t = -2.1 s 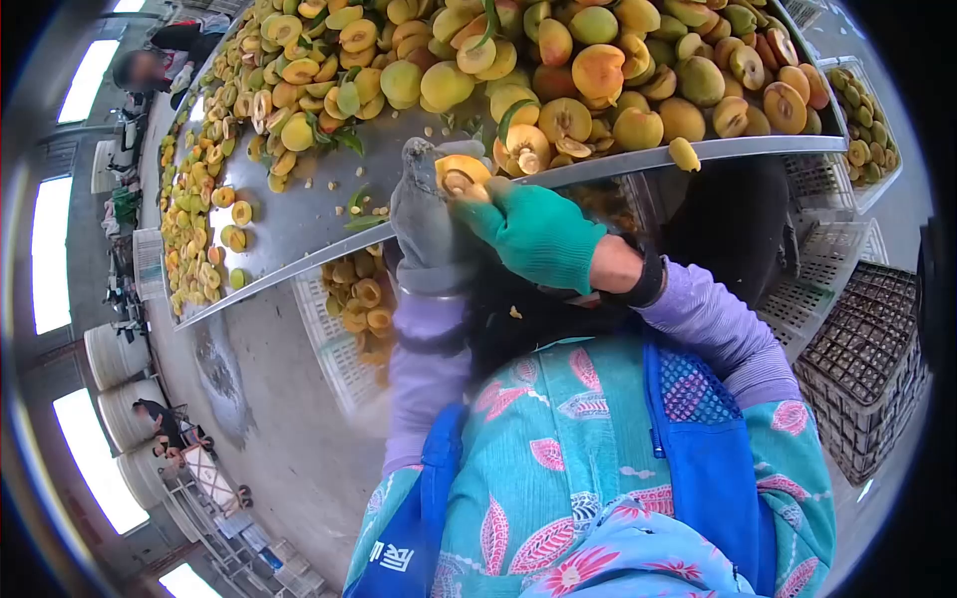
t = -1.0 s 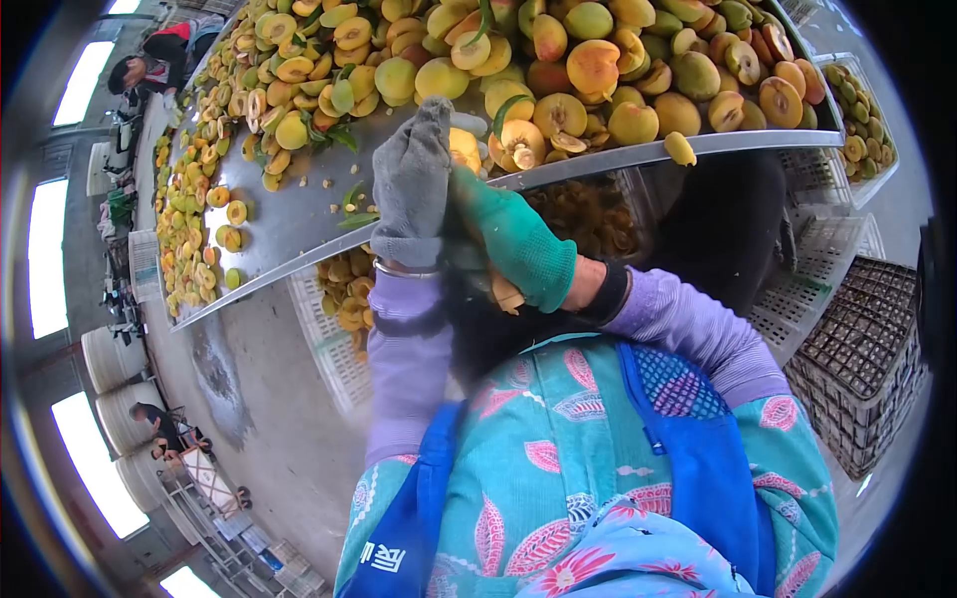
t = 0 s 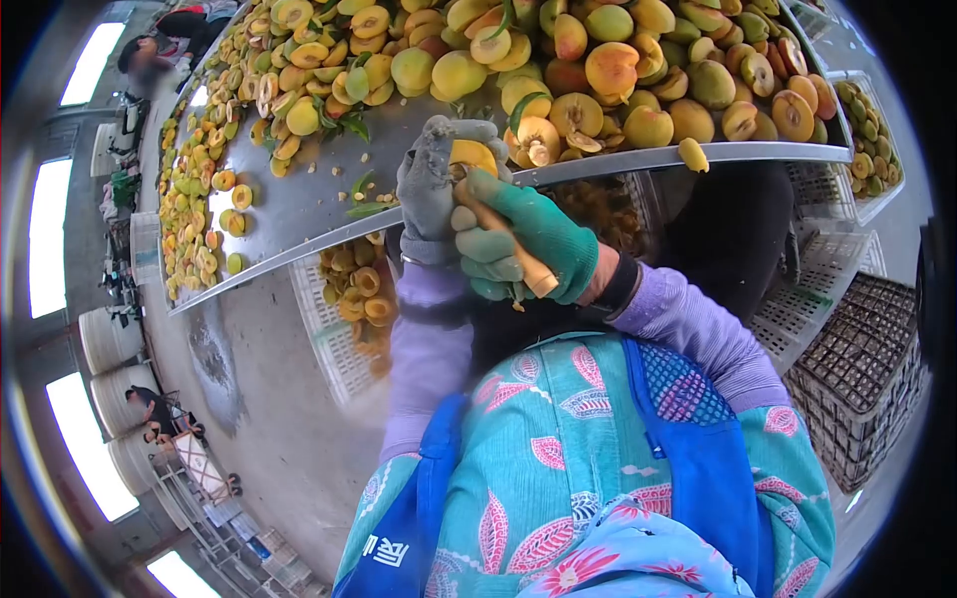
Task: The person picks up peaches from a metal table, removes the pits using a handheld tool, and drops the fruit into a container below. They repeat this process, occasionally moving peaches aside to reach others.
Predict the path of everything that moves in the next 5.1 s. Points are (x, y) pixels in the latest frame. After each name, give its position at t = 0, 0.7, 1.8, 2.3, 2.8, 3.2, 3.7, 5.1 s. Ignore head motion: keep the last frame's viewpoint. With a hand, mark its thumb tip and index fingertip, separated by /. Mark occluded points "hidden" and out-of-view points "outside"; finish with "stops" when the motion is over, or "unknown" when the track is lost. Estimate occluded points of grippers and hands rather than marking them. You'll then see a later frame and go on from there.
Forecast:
wooden-handled pitting tool: (505, 239) (565, 201) (509, 234) (501, 234) (496, 272) (533, 242) (478, 190) (505, 200)
yellow-green peach half: (458, 75) (454, 56) (473, 153) (480, 138) (373, 242) hidden hidden hidden
yellow-green peach half: (413, 70) (402, 63) (401, 147) (401, 147) (401, 147) (418, 151) (458, 173) (498, 177)
left hand: (432, 125)/(480, 134) (470, 76)/(459, 34) (439, 133)/(454, 124) (453, 97)/(472, 114) (330, 221)/(372, 192) (414, 160)/(397, 129) (456, 167)/(445, 147) (482, 155)/(487, 157)
right hand: (471, 175)/(467, 222) (549, 141)/(533, 181) (468, 188)/(481, 204) (463, 155)/(446, 192) (468, 211)/(463, 250) (509, 188)/(510, 229) (464, 203)/(485, 205) (487, 211)/(491, 213)

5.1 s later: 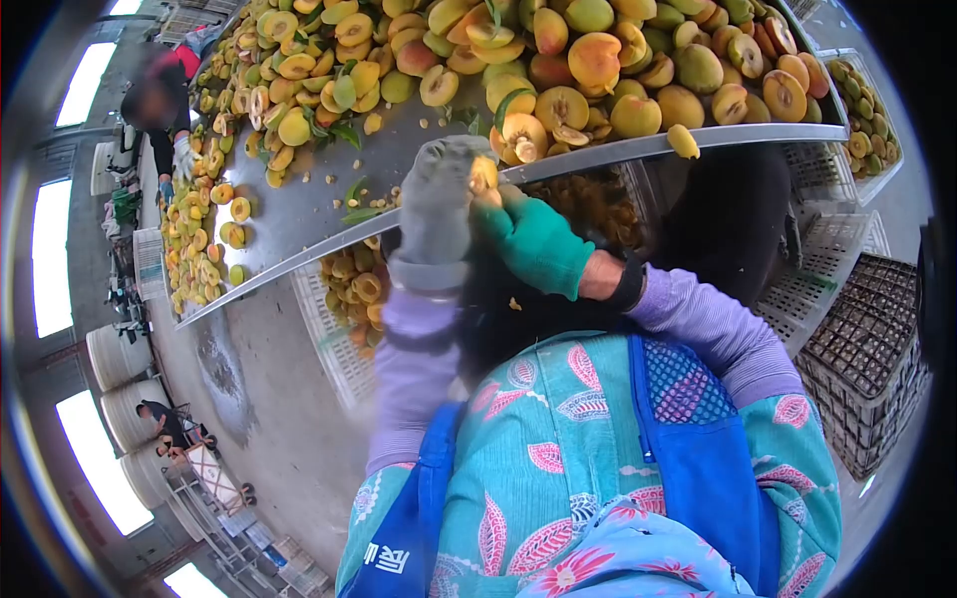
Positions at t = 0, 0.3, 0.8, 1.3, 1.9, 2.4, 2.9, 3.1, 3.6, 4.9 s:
wooden-handled pitting tool: (492, 199) (506, 256) (488, 251) (540, 245) (474, 152) (476, 181) (493, 174) (508, 240) (512, 247) (539, 166)
pale yellow peach half: (438, 85) (438, 85) (438, 85) (438, 85) (435, 129) (459, 158) (474, 157) (475, 159) (489, 165) hidden
orange peach half: (520, 139) (520, 139) (520, 139) (520, 139) (520, 139) (520, 139) (520, 139) (520, 139) (520, 139) (472, 127)
left hand: (465, 156)/(471, 157) (466, 137)/(488, 159) (485, 134)/(525, 155) (341, 249)/(328, 243) (424, 116)/(433, 102) (470, 165)/(435, 130) (443, 137)/(450, 150) (447, 139)/(457, 139) (486, 127)/(497, 134) (501, 123)/(487, 108)
right hand: (474, 211)/(480, 213) (461, 204)/(459, 225) (462, 176)/(451, 219) (513, 190)/(513, 236) (462, 156)/(477, 166) (462, 189)/(485, 194) (474, 178)/(478, 208) (473, 180)/(463, 213) (475, 179)/(477, 206) (525, 173)/(535, 182)

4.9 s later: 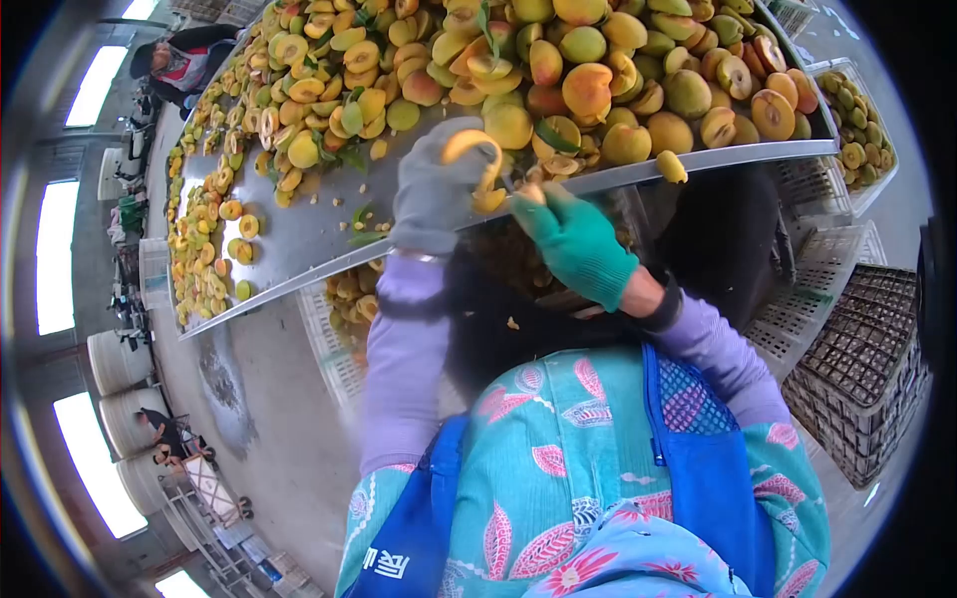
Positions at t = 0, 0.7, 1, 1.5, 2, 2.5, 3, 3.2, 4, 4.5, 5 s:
wooden-handled pitting tool: (532, 194) (489, 212) (487, 213) (485, 201) (488, 263) (477, 259) (468, 314) (515, 298) (557, 218) (605, 161) (530, 151)
orange peach half: (471, 157) (475, 186) (477, 183) (469, 178) (472, 177) (457, 183) (403, 219) (362, 272) hidden hidden hidden
large yellow peach half: (507, 126) (507, 126) (507, 126) (507, 126) (507, 126) (507, 126) (507, 126) (507, 126) (507, 126) (507, 126) (447, 145)
left hand: (498, 154)/(485, 139) (440, 157)/(462, 152) (452, 150)/(470, 153) (431, 160)/(455, 151) (451, 145)/(474, 143) (426, 147)/(475, 157) (353, 206)/(408, 178) (319, 281)/(355, 242) (364, 323)/(357, 313) (474, 180)/(447, 180) (429, 133)/(448, 119)
right hand: (518, 202)/(529, 209) (472, 220)/(482, 221) (468, 224)/(466, 220) (474, 208)/(492, 211) (452, 205)/(461, 226) (458, 197)/(448, 240) (442, 271)/(453, 309) (487, 256)/(496, 287) (528, 163)/(536, 192) (570, 104)/(577, 125) (516, 163)/(530, 165)

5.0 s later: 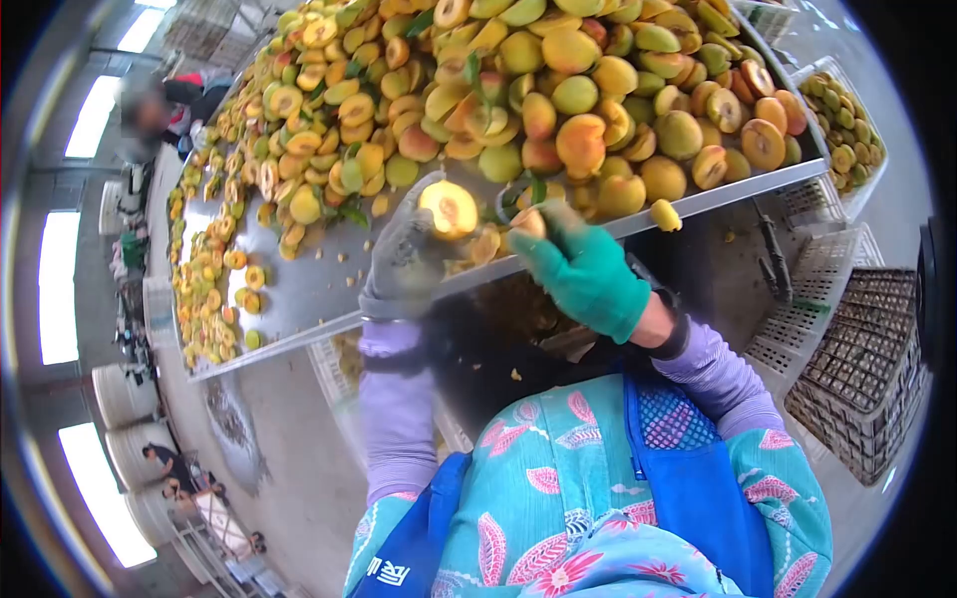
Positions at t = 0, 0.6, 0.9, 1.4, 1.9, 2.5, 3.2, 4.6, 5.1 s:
wooden-handled pitting tool: (529, 226) (475, 265) (484, 272) (487, 277) (513, 334) (502, 343) (467, 359) (473, 300) (475, 294)
large yellow peach half: (447, 209) (465, 240) (470, 250) (476, 247) (477, 257) (473, 246) (404, 275) hidden hidden
left hand: (430, 206)/(448, 186) (421, 252)/(448, 218) (469, 251)/(460, 227) (435, 238)/(461, 226) (447, 235)/(469, 233) (447, 231)/(468, 225) (356, 278)/(392, 260) (433, 275)/(448, 253) (428, 263)/(457, 248)
right hand: (516, 242)/(529, 237) (465, 274)/(474, 272) (476, 286)/(488, 269) (477, 291)/(487, 284) (470, 297)/(468, 302) (471, 274)/(475, 324) (448, 307)/(446, 351) (465, 310)/(487, 303) (463, 300)/(465, 289)

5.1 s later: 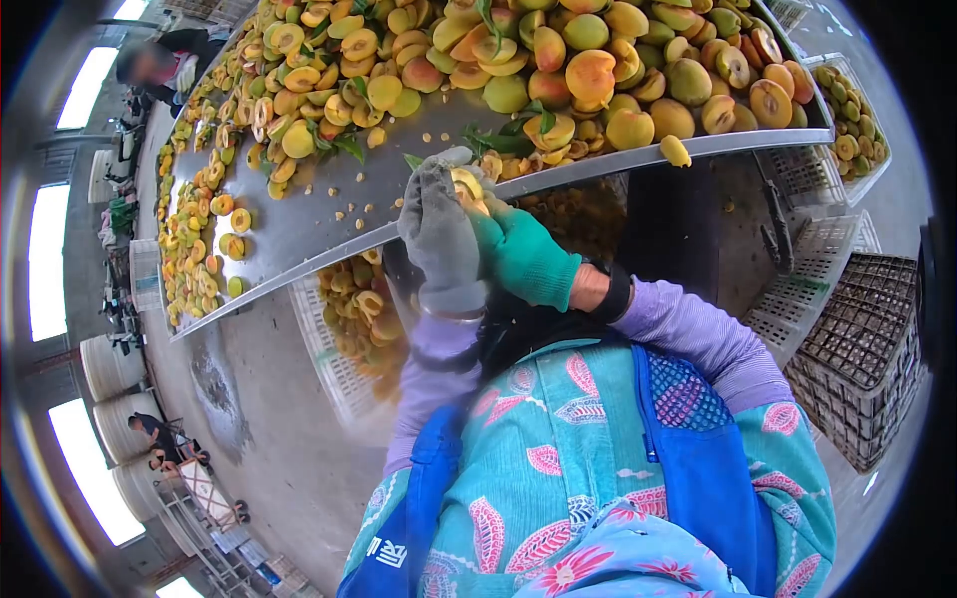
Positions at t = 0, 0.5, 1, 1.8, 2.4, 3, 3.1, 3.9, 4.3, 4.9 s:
wooden-handled pitting tool: (477, 208) (477, 199) (511, 256) (552, 198) (470, 166) (484, 200) (489, 190) (494, 201) (510, 246) (526, 251)
greenish-yellow peach half: (465, 187) (469, 171) (490, 171) hidden hidden hidden hidden hidden hidden hidden
golden yellow peach half: (386, 91) (386, 91) (386, 91) (385, 71) (432, 157) (449, 171) (453, 180) (478, 186) (499, 158) hidden
left hand: (429, 169)/(461, 157) (430, 152)/(463, 141) (481, 123)/(507, 154) (395, 88)/(393, 70) (443, 163)/(430, 129) (460, 176)/(440, 152) (446, 174)/(432, 152) (463, 158)/(483, 156) (497, 119)/(515, 138) (362, 186)/(349, 180)
right hand: (465, 209)/(465, 206) (463, 208)/(472, 199) (479, 187)/(481, 228) (524, 139)/(524, 181) (458, 168)/(471, 179) (477, 200)/(486, 209) (476, 196)/(488, 205) (484, 190)/(482, 212) (486, 169)/(479, 222) (499, 197)/(498, 240)

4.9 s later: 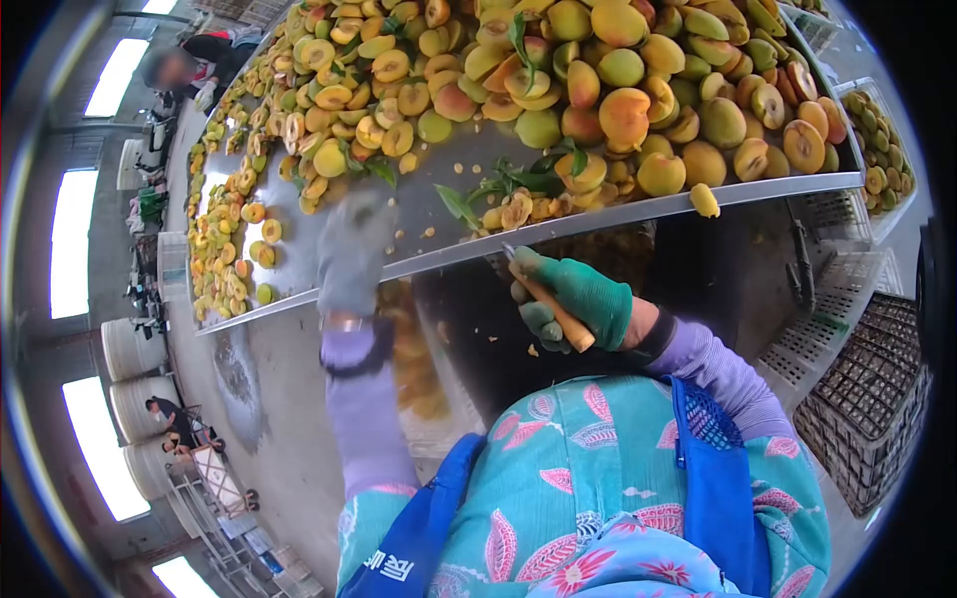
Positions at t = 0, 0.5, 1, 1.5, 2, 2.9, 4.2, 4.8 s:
wooden-handled pitting tool: (549, 302) (517, 198) (489, 234) (527, 305) (526, 309) (550, 293) (502, 240) (517, 315)
red-blushed peach half: (455, 102) (439, 158) (470, 221) (495, 218) (516, 210) hidden hidden hidden
small green peach half: (435, 126) (435, 126) (435, 126) (435, 126) (435, 126) (435, 126) (488, 220) (502, 212)
left hand: (392, 221)/(380, 213) (420, 158)/(435, 128) (426, 210)/(463, 186) (464, 192)/(493, 188) (507, 171)/(528, 192) (365, 280)/(358, 269) (447, 194)/(480, 189) (487, 178)/(510, 193)
right hand: (526, 247)/(522, 289) (505, 206)/(517, 223) (479, 245)/(495, 249) (492, 245)/(476, 264) (505, 227)/(491, 269) (524, 250)/(520, 291) (493, 252)/(512, 252) (490, 239)/(484, 280)

